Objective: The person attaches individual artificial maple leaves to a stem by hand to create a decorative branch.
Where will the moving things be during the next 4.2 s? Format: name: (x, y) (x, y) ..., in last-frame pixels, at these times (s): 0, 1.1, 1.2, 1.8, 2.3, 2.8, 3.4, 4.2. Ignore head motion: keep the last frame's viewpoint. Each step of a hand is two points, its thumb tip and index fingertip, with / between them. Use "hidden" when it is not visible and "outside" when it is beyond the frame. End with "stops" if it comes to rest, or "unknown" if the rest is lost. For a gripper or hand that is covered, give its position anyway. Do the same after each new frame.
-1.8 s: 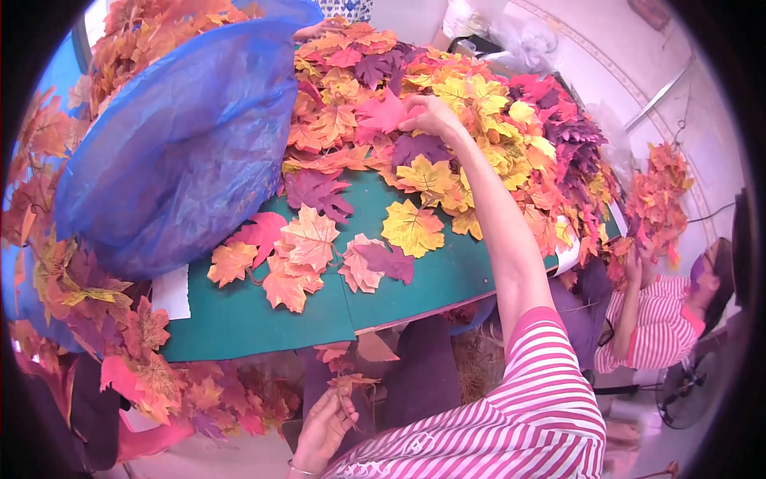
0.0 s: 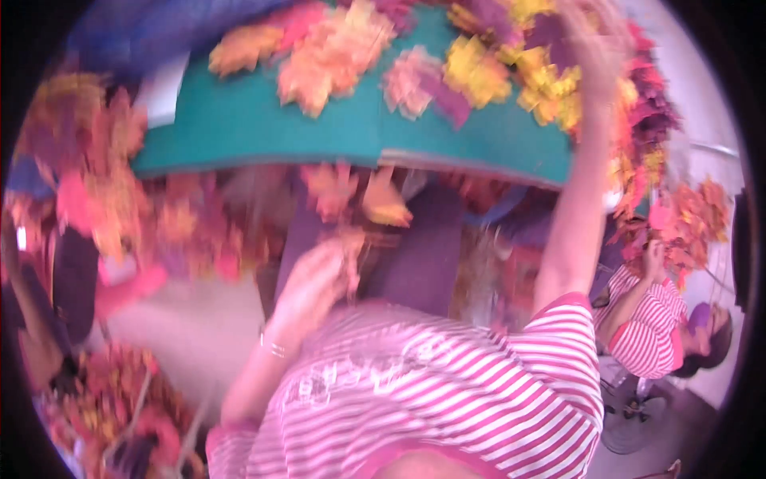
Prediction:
artificial maple branch: (353, 222) (342, 232) (342, 233) (338, 232) (337, 231) (337, 228) (351, 233) (329, 228)
pink and purple leaf sprig: (557, 38) (385, 306) (385, 302) (376, 297) (375, 296) (373, 293) (373, 273) (260, 212)
orange speckled leaf sprig: hidden hidden hidden hidden hidden hidden (615, 153) (582, 132)
left hand: (337, 252)/(349, 249) (355, 263)/(358, 268) (355, 263)/(358, 267) (357, 261)/(357, 265) (354, 261)/(356, 267) (356, 260)/(357, 266) (355, 287)/(357, 271) (254, 251)/(307, 238)
right hand: (544, 13)/(550, 9) (379, 287)/(386, 281) (377, 284)/(384, 277) (373, 280)/(371, 270) (374, 278)/(373, 268) (373, 276)/(370, 268) (492, 194)/(498, 184) (597, 99)/(605, 104)

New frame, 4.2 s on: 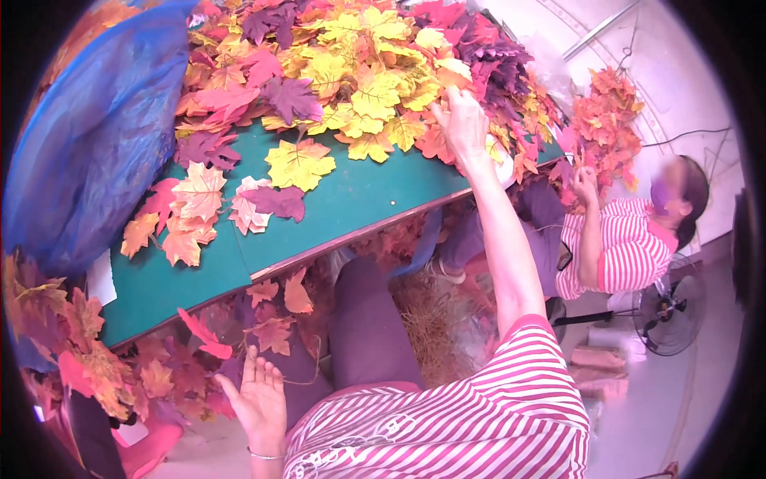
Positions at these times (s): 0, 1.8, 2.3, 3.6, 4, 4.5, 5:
artificial maple branch: (266, 333) (261, 335) (274, 332) (259, 327) (276, 319) (274, 322) (278, 313)
pink and purple leaf sprig: (209, 339) (236, 324) (276, 313) (244, 304) (235, 299) (228, 299) (237, 300)
orange speckled leaf sprig: (440, 140) (300, 388) (306, 377) (251, 354) (269, 306) (266, 308) (282, 297)
left hand: (217, 370)/(253, 347) (281, 362)/(279, 359) (286, 357)/(294, 344) (292, 355)/(291, 345) (289, 346)/(297, 339) (285, 345)/(294, 338) (303, 358)/(311, 346)
right hand: (439, 102)/(449, 101) (298, 368)/(298, 361) (298, 359)/(301, 353) (280, 408)/(257, 398) (316, 351)/(312, 341) (311, 349)/(310, 343) (304, 333)/(301, 326)

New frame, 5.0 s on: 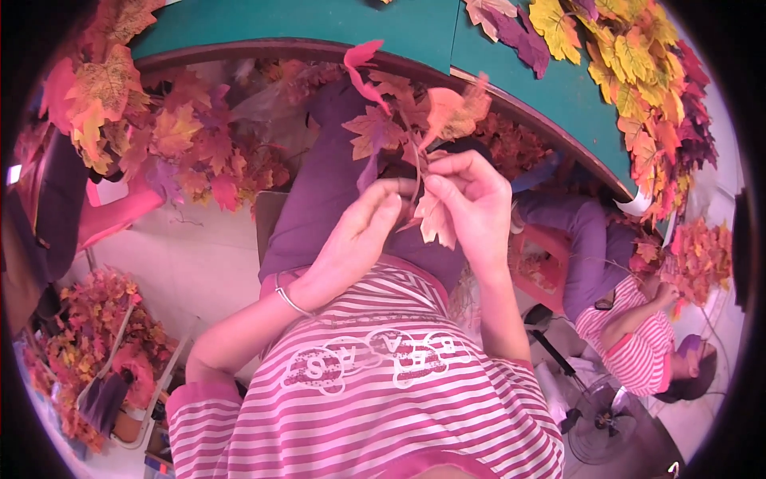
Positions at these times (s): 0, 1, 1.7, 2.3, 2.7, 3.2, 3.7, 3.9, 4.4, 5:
artificial maple branch: (410, 138) (396, 143) (388, 146) (409, 141) (407, 125) (399, 129) (403, 116) (439, 139) (458, 132) (451, 132)
orange speckled leaf sprig: (449, 126) (391, 88) (372, 103) hidden hidden hidden hidden hidden hidden hidden
yellow speckled leaf sprig: hidden hidden (592, 37) (661, 50) (408, 281) (418, 225) (428, 230) (575, 244) (585, 258) hidden
left hand: (404, 206)/(417, 198) (366, 209)/(370, 206) (366, 181)/(370, 182) (403, 177)/(404, 185) (404, 162)/(410, 165) (401, 156)/(406, 156) (367, 155)/(365, 146) (409, 151)/(407, 143) (434, 142)/(429, 137) (414, 154)/(415, 148)
right hand: (425, 180)/(427, 170) (417, 152)/(416, 141) (582, 18)/(586, 27) (665, 50)/(660, 59) (405, 212)/(396, 207) (417, 178)/(417, 172) (432, 183)/(435, 176) (593, 230)/(596, 228) (593, 254)/(596, 251) (423, 176)/(432, 175)

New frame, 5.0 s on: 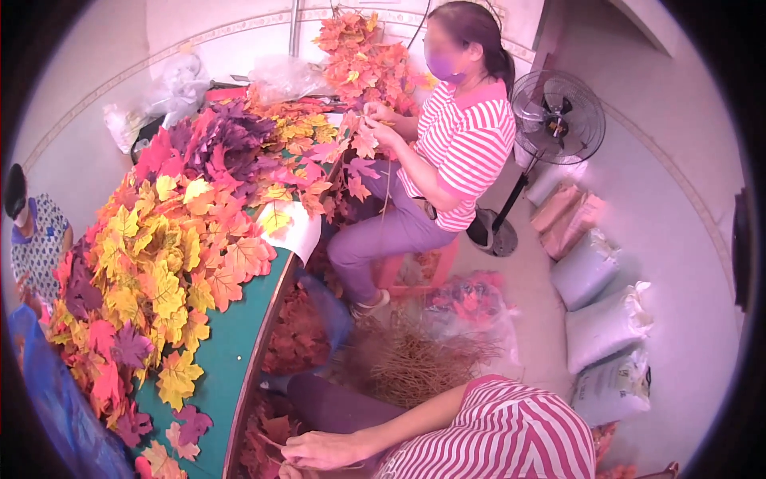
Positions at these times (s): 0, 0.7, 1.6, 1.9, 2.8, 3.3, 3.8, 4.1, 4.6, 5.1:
artificial maple branch: (270, 441) (267, 455) (273, 470) (276, 467) (274, 473) (271, 474) outside (278, 476) outside (277, 478)
orange speckled leaf sprig: hidden hidden outside (261, 478) (254, 470) (257, 464) (262, 473) hidden hidden hidden
yellow speckled leaf sprig: hidden hidden (323, 475) (329, 474) outside outside outside outside outside (283, 478)
left hand: (286, 466)/(287, 456) (287, 469)/(284, 461) (293, 478)/(294, 472) (296, 475)/(296, 470) outside outside outside outside outside outside
right hand: (299, 464)/(298, 458) (296, 468)/(294, 464) (306, 470)/(302, 467) (308, 468)/(303, 464) (288, 476)/(281, 475) outside outside outside outside (214, 308)/(207, 305)

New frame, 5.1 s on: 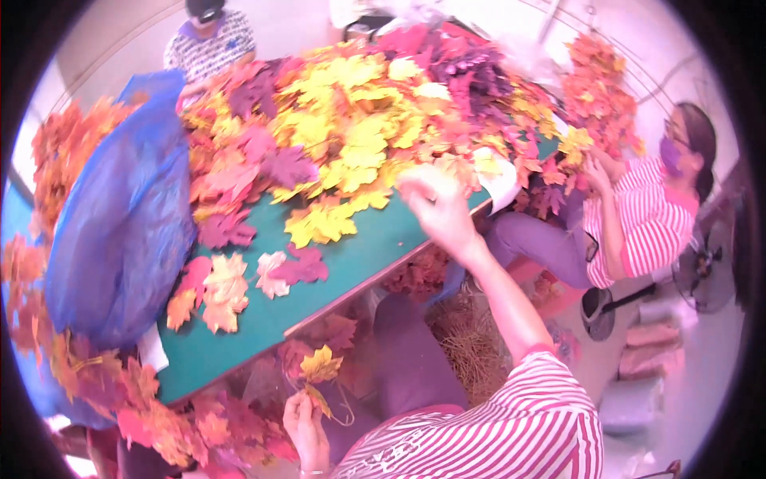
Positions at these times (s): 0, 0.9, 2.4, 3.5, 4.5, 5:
artificial maple branch: (314, 365) (331, 351) (340, 359) stops
yellow speckled leaf sprig: (320, 369) (333, 343) (337, 356) (361, 344) stops
yellow-orange leaf sprig: (431, 91) (422, 84) (460, 81) (364, 399) stops
left hand: (306, 397)/(305, 395) (319, 371)/(318, 368) (321, 384)/(322, 380) (346, 386)/(351, 378) stops
right hand: (415, 193)/(410, 185) (432, 82)/(430, 81) (454, 58)/(460, 60) (369, 391)/(369, 382) unknown

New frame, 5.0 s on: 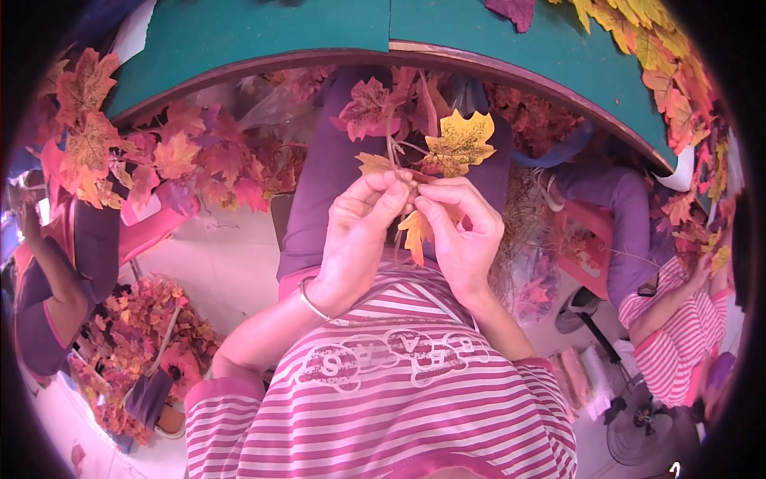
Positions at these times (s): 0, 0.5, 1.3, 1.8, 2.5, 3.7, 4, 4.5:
artificial maple branch: (397, 141) (399, 139) (401, 158) (390, 162) (374, 151) (379, 154) (371, 151) (370, 165)
yellow speckled leaf sprig: (458, 143) (439, 141) (376, 173) (356, 171) (339, 165) (364, 123) (353, 132) hidden
yellow-orange leaf sprig: (416, 234) (407, 221) (393, 201) (400, 200) hidden hidden hidden hidden
salmon leaf sprig: (669, 107) (669, 107) (668, 92) (605, 105) (409, 259) (412, 221) (396, 198) (398, 202)
left hand: (394, 184)/(403, 174) (384, 192)/(396, 184) (356, 203)/(375, 184) (379, 214)/(388, 214) (381, 200)/(386, 199) (384, 233)/(382, 200) (341, 193)/(354, 181) (335, 194)/(337, 165)
right hand: (421, 200)/(424, 190) (409, 198)/(406, 187) (679, 69)/(682, 75) (642, 89)/(653, 90) (403, 234)/(410, 223) (411, 184)/(408, 163) (394, 151)/(389, 127) unknown

